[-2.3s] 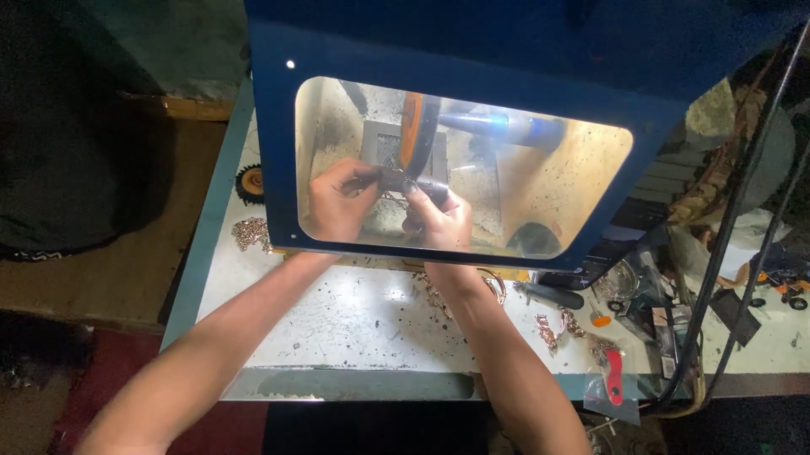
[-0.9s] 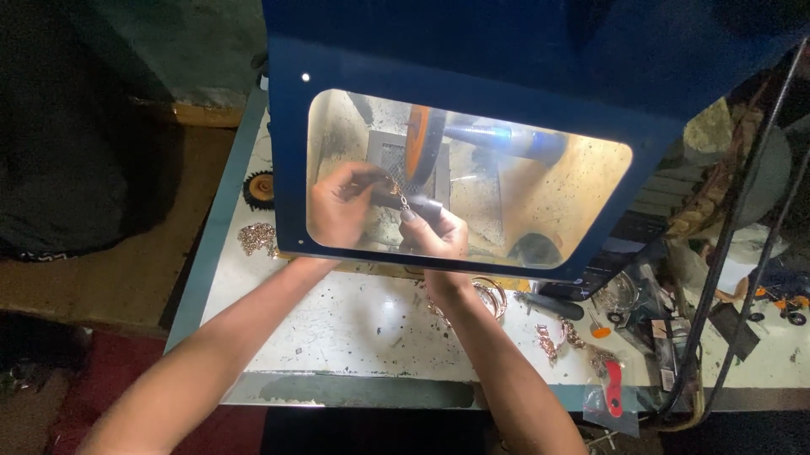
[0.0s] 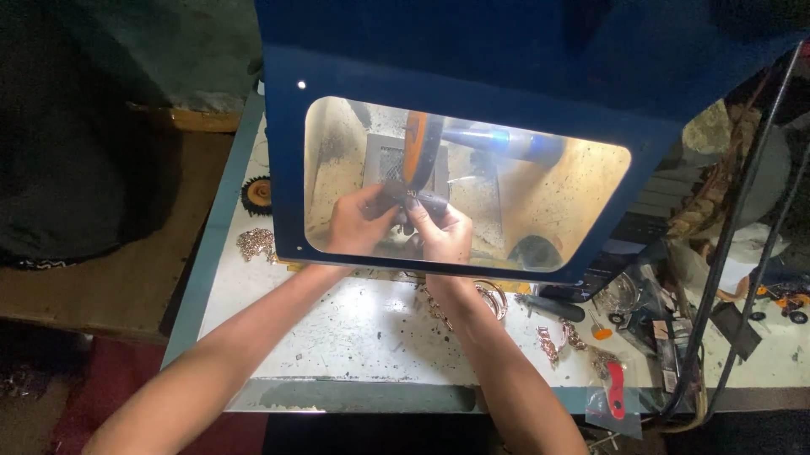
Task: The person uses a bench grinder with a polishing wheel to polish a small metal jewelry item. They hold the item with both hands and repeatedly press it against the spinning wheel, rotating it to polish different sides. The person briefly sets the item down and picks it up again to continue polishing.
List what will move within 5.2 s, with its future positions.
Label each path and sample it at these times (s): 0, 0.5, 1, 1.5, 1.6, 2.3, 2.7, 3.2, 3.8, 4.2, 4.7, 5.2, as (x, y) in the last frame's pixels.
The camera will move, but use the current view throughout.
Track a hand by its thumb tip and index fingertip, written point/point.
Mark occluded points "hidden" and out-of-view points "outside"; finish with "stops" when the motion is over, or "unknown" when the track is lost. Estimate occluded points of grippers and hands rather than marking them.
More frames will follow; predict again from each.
small gold link chain: (410, 195) (413, 196) (412, 197) (412, 194) (412, 196) (412, 195) (413, 194) (407, 200) (394, 197) (396, 210) (414, 198) (414, 198)
dark cylindrical support rod: (415, 197) (415, 197) (414, 197) (416, 197) (416, 197) (414, 197) (417, 197) (413, 197) (414, 204) (406, 212) (417, 198) (417, 198)
left hand: (405, 212)/(401, 188) (406, 209)/(406, 184) (404, 211)/(403, 186) (407, 210)/(409, 190) (409, 210)/(407, 190) (408, 209)/(408, 188) (408, 208)/(410, 188) (395, 204)/(400, 184) (381, 183)/(386, 179) (382, 183)/(388, 183) (390, 201)/(399, 188) (398, 205)/(400, 187)
right hand: (406, 196)/(405, 198) (408, 198)/(404, 198) (408, 202)/(406, 201) (409, 195)/(407, 199) (408, 195)/(405, 199) (408, 198)/(405, 200) (408, 196)/(407, 198) (406, 200)/(404, 204) (401, 211)/(399, 206) (399, 217)/(393, 214) (415, 198)/(411, 197) (412, 195)/(408, 198)

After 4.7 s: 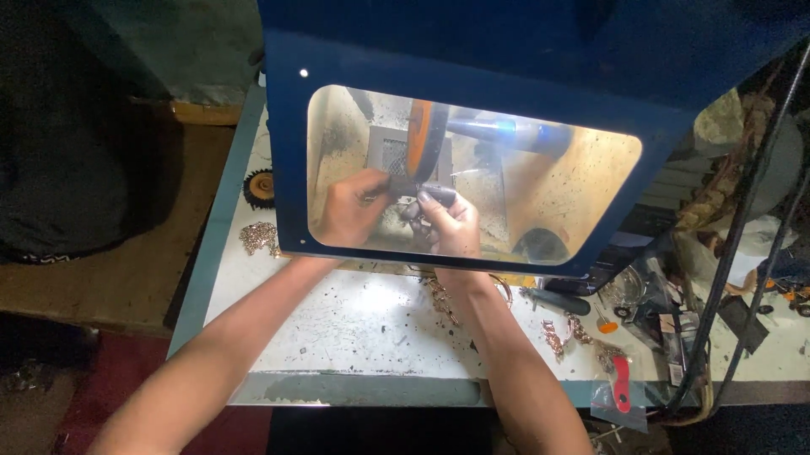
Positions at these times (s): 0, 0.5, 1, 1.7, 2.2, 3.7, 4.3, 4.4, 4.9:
right hand: (419, 190)/(416, 189) (416, 187)/(412, 190) (418, 204)/(412, 190) (421, 216)/(414, 189) (416, 196)/(410, 188) stops

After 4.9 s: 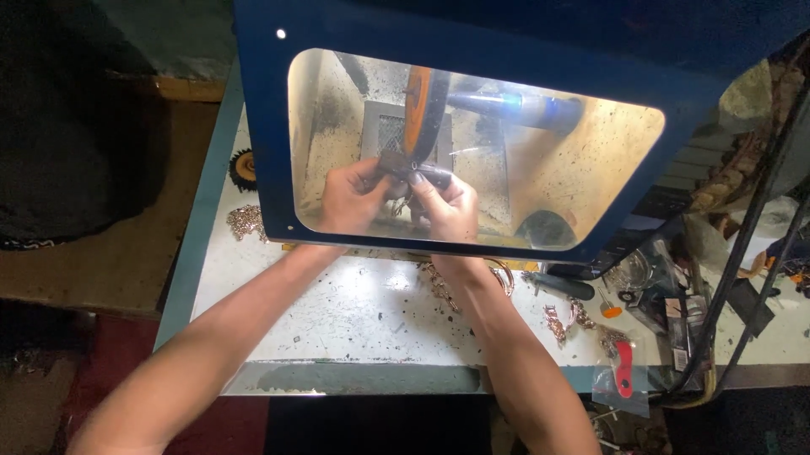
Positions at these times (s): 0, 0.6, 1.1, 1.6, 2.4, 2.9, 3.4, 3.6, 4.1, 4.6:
small gold link chain: (414, 168) (411, 167) (407, 185) (403, 189) (397, 179) (402, 181) (407, 190) (400, 181) (414, 177) (413, 173)
dark cylindrical support rod: (416, 169) (413, 167) (410, 186) (407, 190) (424, 171) (434, 169) (435, 167) (414, 181) (419, 176) (420, 172)
left hand: (397, 177)/(402, 154) (391, 178)/(400, 156) (398, 183)/(399, 156) (387, 174)/(392, 163) (378, 159)/(384, 153) (381, 178)/(395, 168) (391, 185)/(399, 174) (388, 174)/(395, 164) stops
right hand: (412, 174)/(407, 172) (409, 173)/(404, 171) (401, 193)/(396, 182) (394, 195)/(391, 187) (410, 185)/(405, 168) (416, 185)/(416, 166) (414, 182)/(415, 170) (395, 192)/(399, 180) (414, 177)/(414, 175) (413, 171)/(416, 173)

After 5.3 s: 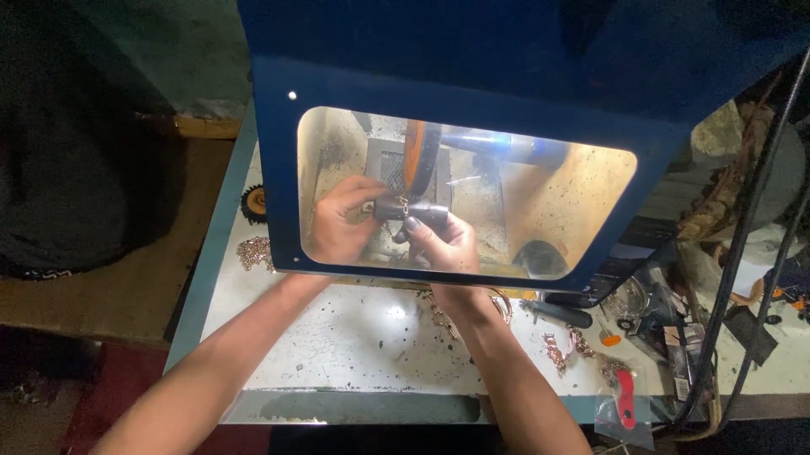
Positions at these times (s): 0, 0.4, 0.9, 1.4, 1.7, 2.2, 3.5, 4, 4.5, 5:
left hand: (392, 208)/(395, 197) (403, 218)/(409, 197) (405, 214)/(406, 194) (407, 212)/(405, 193) (410, 212)/(408, 195) (408, 215)/(411, 200) (377, 185)/(380, 176) (377, 184)/(384, 178) (382, 188)/(387, 188) (378, 186)/(387, 184)
right hand: (406, 213)/(405, 216) (410, 211)/(407, 207) (411, 205)/(410, 208) (405, 206)/(407, 204) (408, 205)/(409, 207) (408, 204)/(408, 208) (403, 221)/(403, 208) (401, 219)/(394, 213) (408, 219)/(404, 215) (397, 231)/(394, 218)

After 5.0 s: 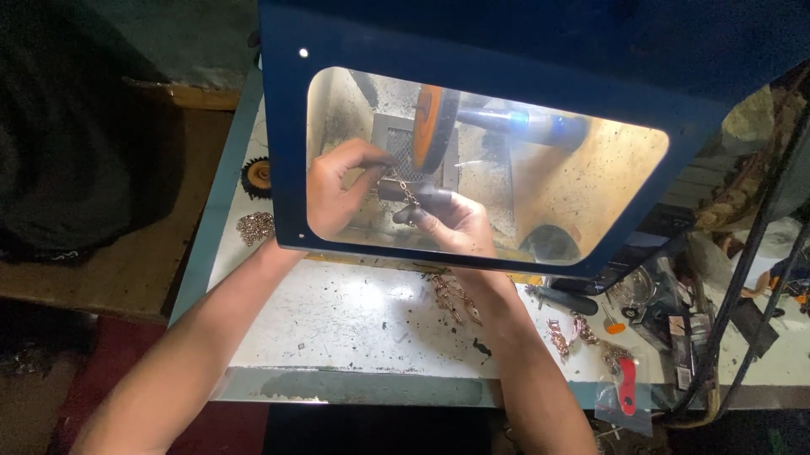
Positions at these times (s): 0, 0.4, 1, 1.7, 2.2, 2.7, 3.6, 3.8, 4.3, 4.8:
small gold link chain: (406, 191) (415, 196) (423, 190) (422, 186) (425, 182) (421, 183) (420, 179) (418, 178) (411, 186) (409, 186)
dark cylindrical support rod: (415, 193) (420, 196) (426, 185) (427, 183) (431, 182) (426, 182) (426, 184) (425, 183) (425, 191) (425, 194)
left hand: (388, 162)/(398, 160) (384, 192)/(400, 177) (415, 180)/(428, 172) (416, 179)/(428, 178) (422, 178)/(430, 177) (414, 177)/(424, 172) (416, 178)/(426, 175) (416, 181)/(421, 174) (412, 203)/(405, 167) (408, 186)/(403, 180)
right hand: (407, 210)/(404, 196) (413, 207)/(409, 193) (417, 205)/(420, 185) (412, 190)/(413, 181) (421, 186)/(418, 184) (415, 188)/(414, 183) (414, 183)/(414, 183) (399, 186)/(401, 179) (401, 196)/(407, 189) (405, 195)/(410, 192)

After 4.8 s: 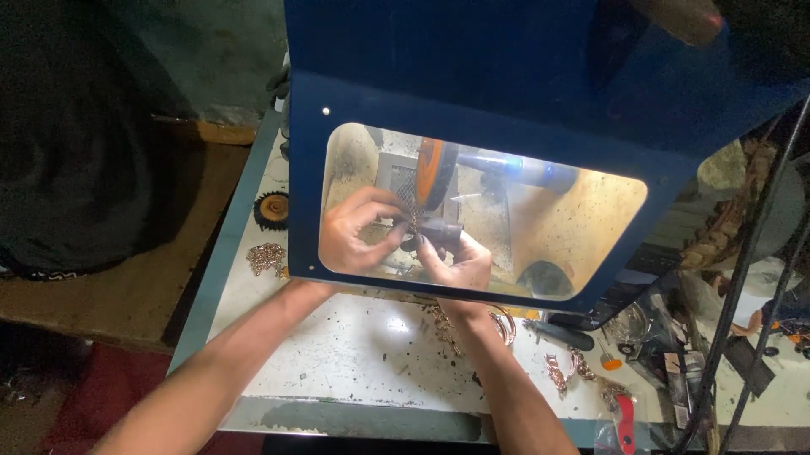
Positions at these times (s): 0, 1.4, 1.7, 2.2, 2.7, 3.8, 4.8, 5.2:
left hand: (413, 224)/(407, 218) (412, 217)/(413, 197) stops
right hand: (409, 232)/(414, 229) (423, 223)/(418, 220) stops

